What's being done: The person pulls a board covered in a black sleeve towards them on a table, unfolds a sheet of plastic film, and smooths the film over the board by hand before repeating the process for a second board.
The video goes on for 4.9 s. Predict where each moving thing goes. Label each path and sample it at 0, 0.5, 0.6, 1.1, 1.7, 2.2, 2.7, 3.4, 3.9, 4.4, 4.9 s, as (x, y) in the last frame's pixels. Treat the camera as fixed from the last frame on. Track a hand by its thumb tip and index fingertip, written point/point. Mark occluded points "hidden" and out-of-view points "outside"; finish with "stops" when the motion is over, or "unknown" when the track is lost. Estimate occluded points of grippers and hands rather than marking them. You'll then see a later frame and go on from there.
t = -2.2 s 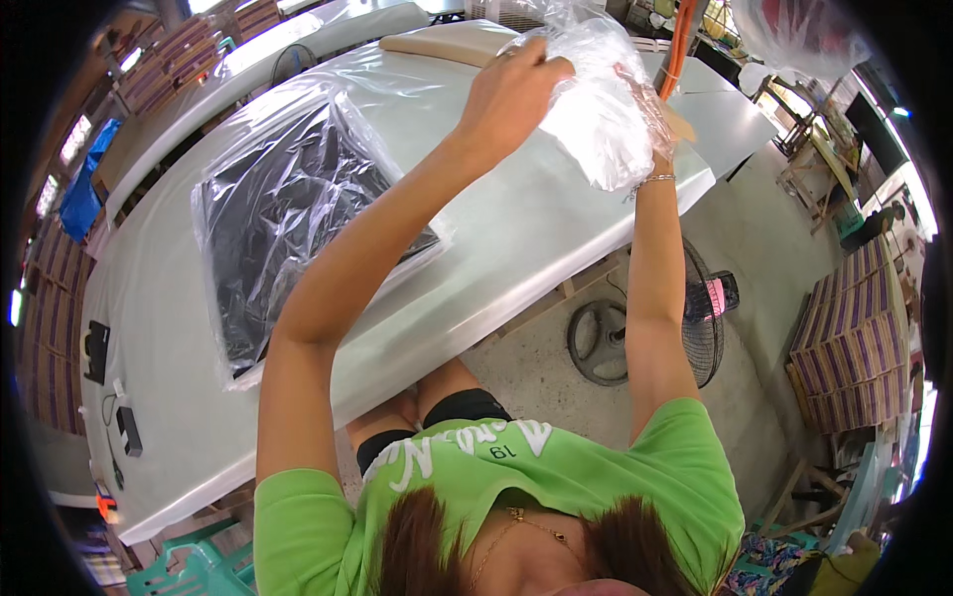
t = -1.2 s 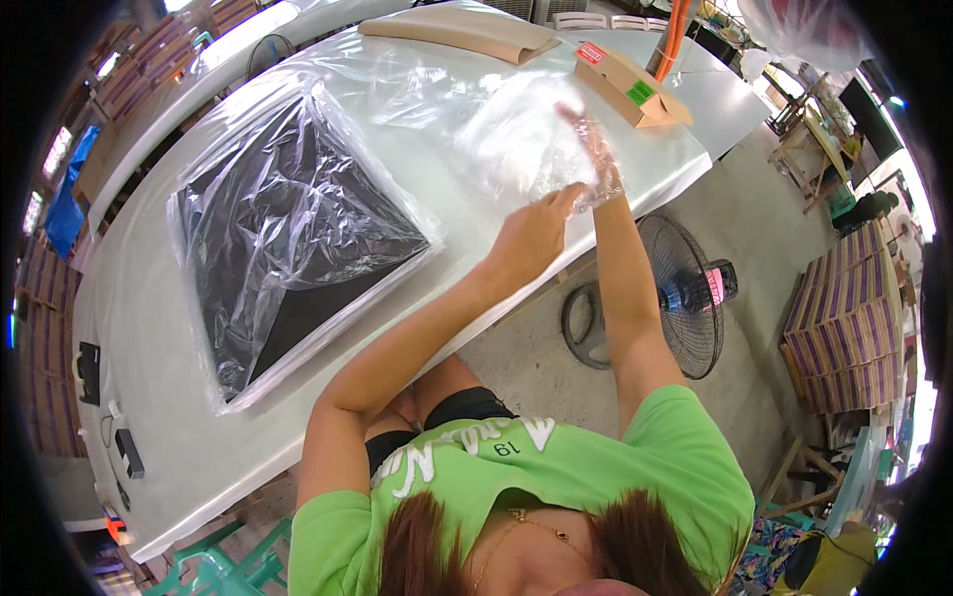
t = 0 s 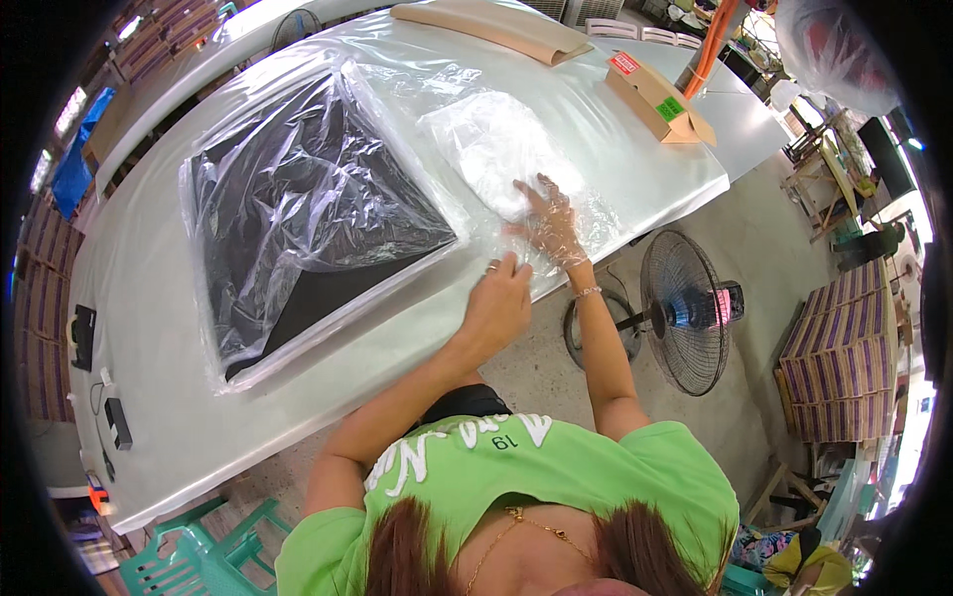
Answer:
clear plastic bag with white contents: (503, 161) (485, 160) (485, 159) (559, 164) (549, 153) (556, 162) (553, 202) (568, 180) (531, 171) (545, 200) (553, 213)
left hand: (528, 291)/(523, 282) (595, 267)/(590, 233) (574, 242)/(573, 227) (625, 265)/(634, 239) (532, 275)/(559, 243) (556, 291)/(572, 240) (538, 324)/(555, 286) (576, 296)/(584, 269) (537, 241)/(548, 222) (505, 314)/(505, 309) (468, 306)/(487, 250)
right hand: (503, 232)/(520, 181) (498, 235)/(508, 191) (496, 229)/(509, 187) (533, 185)/(544, 151) (564, 153)/(583, 134) (558, 161)/(579, 140) (634, 312)/(617, 307) (696, 252)/(702, 237) (708, 245)/(718, 237) (686, 291)/(690, 287) (619, 260)/(641, 223)

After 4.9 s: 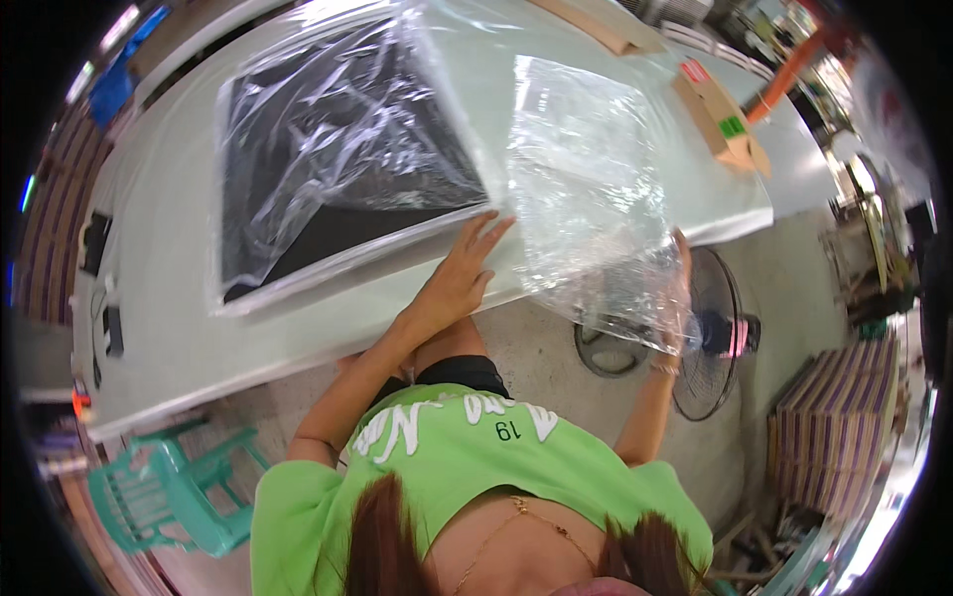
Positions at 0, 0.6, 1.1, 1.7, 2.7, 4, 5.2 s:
clear plastic bag with white contents: (593, 201) (614, 213) (606, 136) (605, 131) (592, 116) (641, 137) (637, 140)
left hand: (484, 277)/(516, 223) (560, 203)/(561, 181) (534, 124)/(537, 136) (565, 136)/(553, 115) (566, 162)/(550, 130) (436, 500)/(636, 530) (236, 277)/(233, 270)
right hand: (648, 266)/(680, 234) (674, 219)/(671, 212) (662, 149)/(661, 154) (653, 144)/(671, 152) (608, 198)/(595, 144) (688, 183)/(677, 187) (427, 176)/(429, 172)

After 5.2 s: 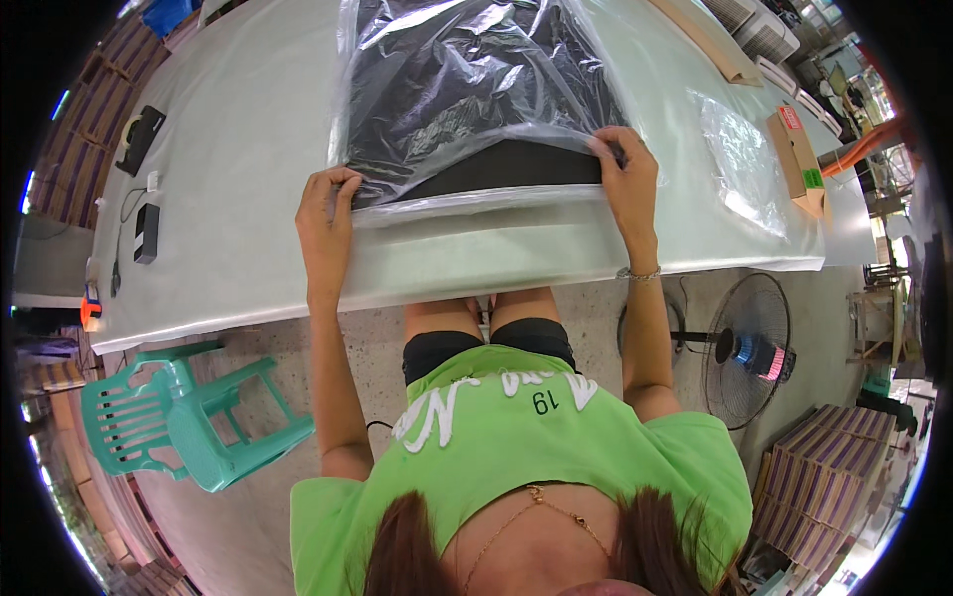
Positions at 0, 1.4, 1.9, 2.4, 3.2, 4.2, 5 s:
left hand: (356, 183)/(353, 175) (321, 192)/(322, 171) (326, 193)/(323, 174) (332, 198)/(328, 178) (324, 208)/(326, 190) stops
right hand: (596, 141)/(598, 138) (655, 162)/(640, 157) (659, 161)/(647, 156) (658, 158)/(647, 154) (676, 179)/(667, 167) (683, 178)/(671, 165) (704, 177)/(680, 152)

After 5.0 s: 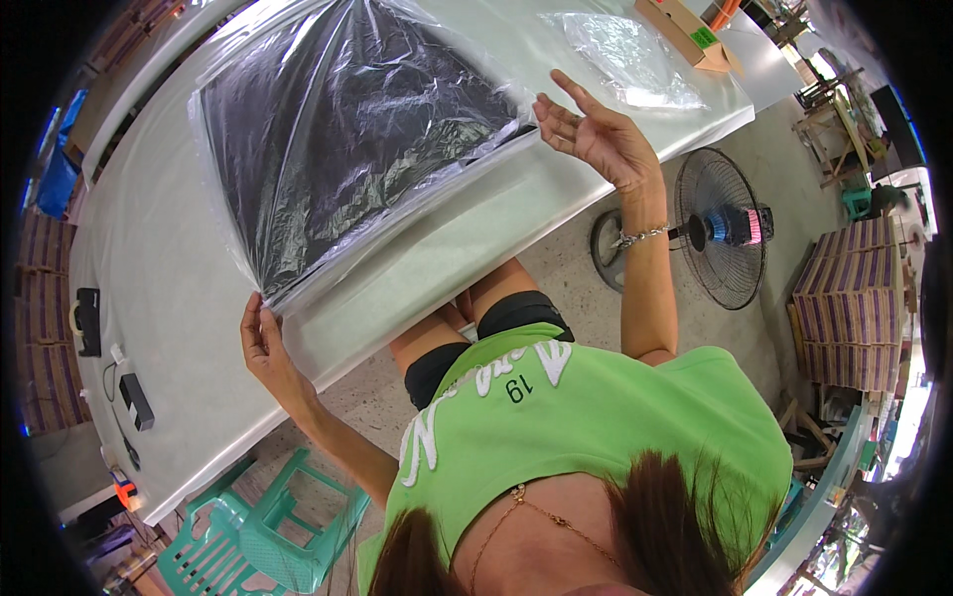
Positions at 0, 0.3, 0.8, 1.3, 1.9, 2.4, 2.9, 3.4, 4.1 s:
black board in plastic sleeve: (343, 131) (350, 130) (344, 122) (363, 95) (359, 95) (358, 96) stops
left hand: (262, 311)/(258, 295) (272, 263)/(253, 247) (522, 138)/(534, 117) (519, 133)/(527, 117) (519, 137)/(525, 119) (521, 137)/(521, 119) (522, 133)/(519, 118) (526, 135)/(524, 117) (518, 132)/(520, 119)
right hand: (585, 91)/(551, 80) (575, 93)/(554, 84) (561, 165)/(553, 156) (559, 186)/(550, 173) unknown

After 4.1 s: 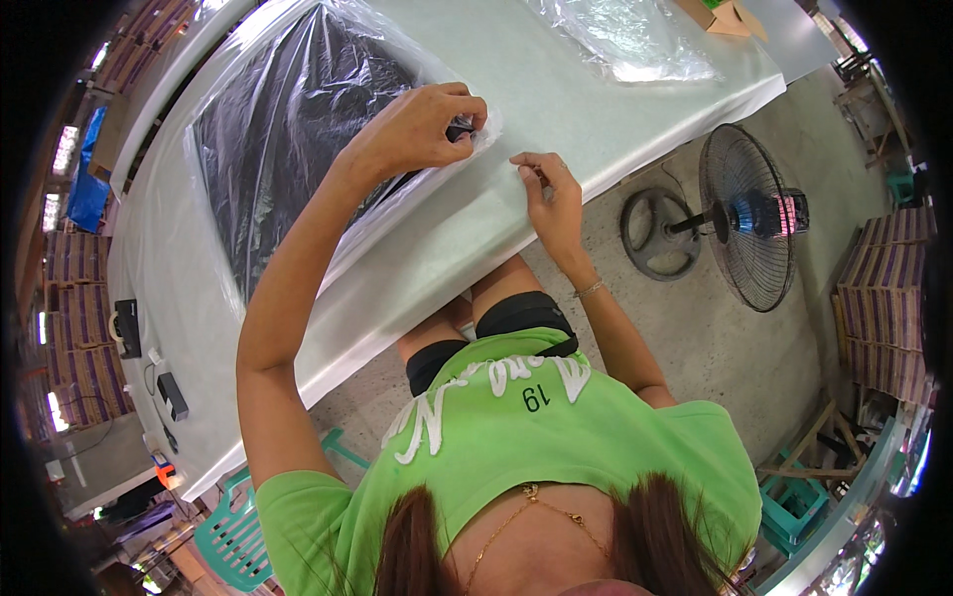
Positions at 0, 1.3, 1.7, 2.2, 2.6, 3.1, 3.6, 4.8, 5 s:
black board in plastic sleeve: (304, 137) (288, 142) (279, 172) (289, 149) (237, 170) (294, 163) (285, 58) (337, 13) (305, 107)
left hand: (464, 140)/(468, 123) (445, 127)/(449, 102) (383, 112)/(378, 85) (212, 279)/(228, 275) (166, 302)/(178, 280) (211, 279)/(225, 251) (224, 289)/(231, 261) (265, 311)/(226, 301) (212, 315)/(188, 295)
right hand: (529, 171)/(519, 161) (459, 117)/(453, 121) (404, 67)/(406, 88) (435, 80)/(426, 80) (448, 32)/(425, 41) (468, 122)/(473, 81) (527, 130)/(548, 88) (587, 64)/(605, 39) (546, 64)/(563, 34)

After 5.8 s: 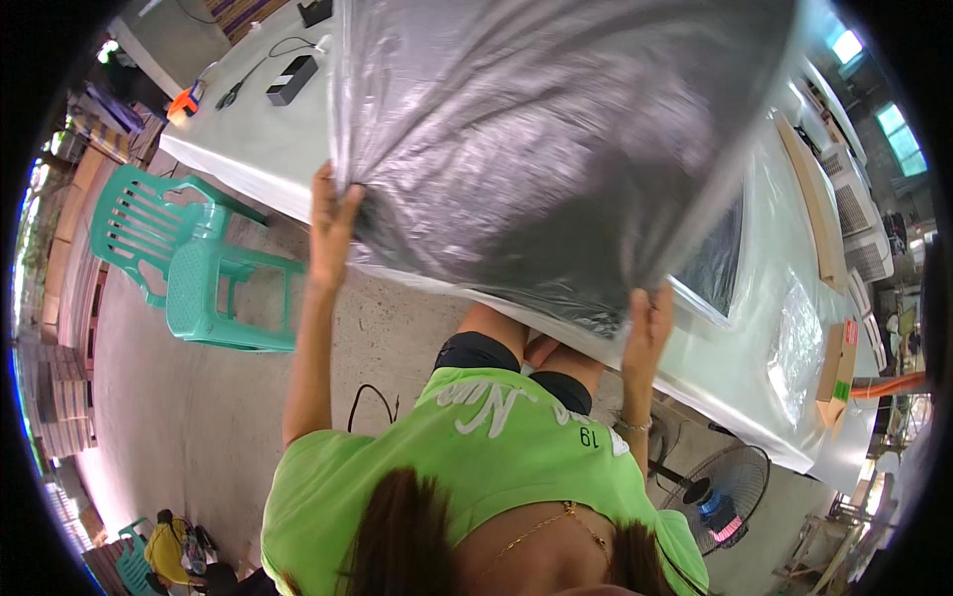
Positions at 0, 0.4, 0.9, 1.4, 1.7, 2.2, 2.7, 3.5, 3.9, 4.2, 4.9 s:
black board in plastic sleeve: (543, 142) (396, 136) (394, 134) (396, 122) stops
black board in plastic sleeve: (715, 261) (715, 261) (648, 163) (665, 186) (665, 179) (654, 185) (659, 172) (696, 215) (712, 219) (713, 217) (517, 163)
left hand: (360, 186)/(340, 160) (286, 159)/(282, 142) (339, 118)/(333, 97) (524, 157)/(524, 136) (516, 150)/(521, 138) (519, 133)/(527, 141) (586, 107)/(584, 116) (568, 166)/(556, 107) (585, 92)/(546, 53) (575, 102)/(558, 72) (331, 141)/(318, 121)
right hand: (638, 292)/(649, 269) (466, 204)/(474, 192) (727, 291)/(722, 278) (750, 317)/(734, 307) (749, 316)/(734, 305) (743, 320)/(737, 308) (753, 320)/(746, 307) (813, 312)/(815, 292) (781, 317)/(797, 298) (777, 318)/(792, 299) (634, 250)/(647, 221)

